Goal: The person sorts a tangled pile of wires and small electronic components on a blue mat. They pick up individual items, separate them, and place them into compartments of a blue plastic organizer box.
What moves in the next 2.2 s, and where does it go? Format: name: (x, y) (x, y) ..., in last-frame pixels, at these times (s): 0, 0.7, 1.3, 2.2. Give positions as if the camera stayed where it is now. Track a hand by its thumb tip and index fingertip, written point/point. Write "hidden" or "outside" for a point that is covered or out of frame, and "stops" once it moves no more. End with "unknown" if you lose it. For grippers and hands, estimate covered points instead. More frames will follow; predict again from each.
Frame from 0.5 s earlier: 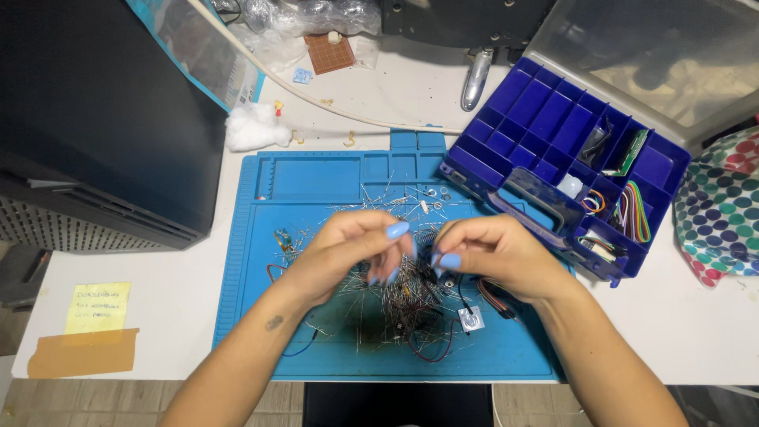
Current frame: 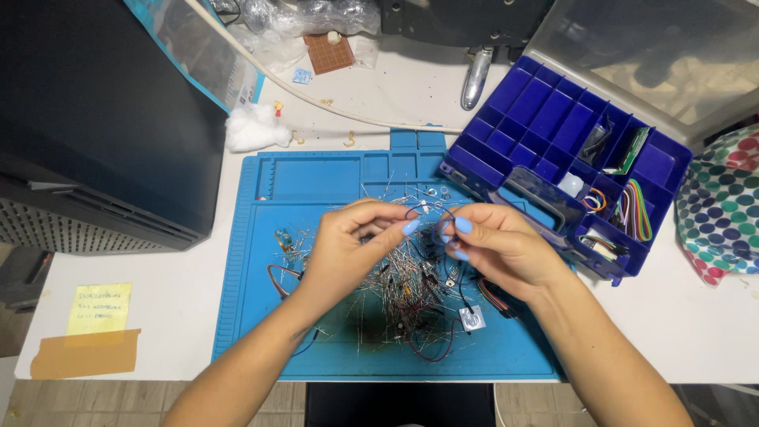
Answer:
thin dark wire: (434, 221) (431, 236) (432, 251) (432, 252)
left hand: (408, 229)/(414, 213) (416, 226)/(423, 209) (426, 241)/(425, 237) (420, 232)/(419, 233)
right hand: (456, 225)/(445, 234) (448, 230)/(439, 240) (438, 243)/(431, 254) (436, 250)/(425, 250)

